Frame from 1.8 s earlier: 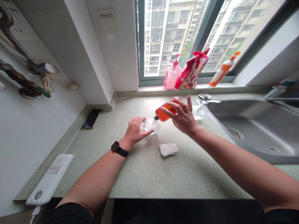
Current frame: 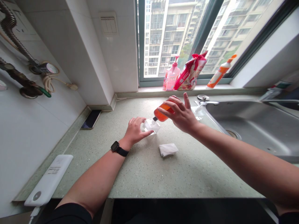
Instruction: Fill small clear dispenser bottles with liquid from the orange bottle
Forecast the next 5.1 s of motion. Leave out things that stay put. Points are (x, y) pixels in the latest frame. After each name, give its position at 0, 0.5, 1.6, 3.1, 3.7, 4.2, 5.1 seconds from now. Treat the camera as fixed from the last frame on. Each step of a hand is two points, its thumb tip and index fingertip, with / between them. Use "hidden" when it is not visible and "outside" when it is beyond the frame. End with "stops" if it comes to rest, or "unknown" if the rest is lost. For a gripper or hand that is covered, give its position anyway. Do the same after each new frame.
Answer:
orange bottle: (165, 111) (164, 111) (160, 111) (161, 113) (166, 117) (169, 118) (179, 113)
right hand: (171, 112)/(157, 110) (169, 112)/(155, 111) (164, 114)/(150, 113) (166, 115)/(151, 111) (170, 120)/(160, 109) (173, 123)/(167, 110) (175, 117)/(180, 108)

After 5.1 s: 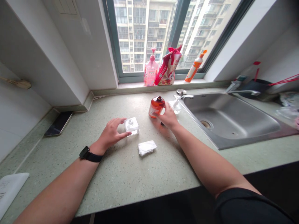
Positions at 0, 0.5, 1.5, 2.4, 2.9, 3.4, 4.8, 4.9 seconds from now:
folded white tissue: (147, 147) (147, 147) (147, 149) (142, 120) (138, 122) stops
left hand: (130, 133)/(127, 121) (130, 133)/(127, 121) (130, 132)/(128, 120) (133, 137)/(131, 122) stops
right hand: (154, 113)/(158, 104) (153, 114)/(159, 102) (149, 145)/(143, 145) (142, 120)/(139, 121) (139, 127)/(133, 126) (135, 134)/(130, 129) (139, 128)/(132, 123) (139, 128)/(132, 123)

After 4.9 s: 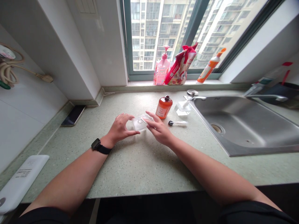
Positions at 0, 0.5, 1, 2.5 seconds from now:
folded white tissue: (146, 119) (146, 124) (146, 133) (149, 142)
white pump head with tube: (180, 123) (180, 123) (180, 123) (174, 108)
right hand: (147, 126)/(140, 121) (147, 126)/(141, 124) (146, 131)/(146, 131) (176, 114)/(175, 109)

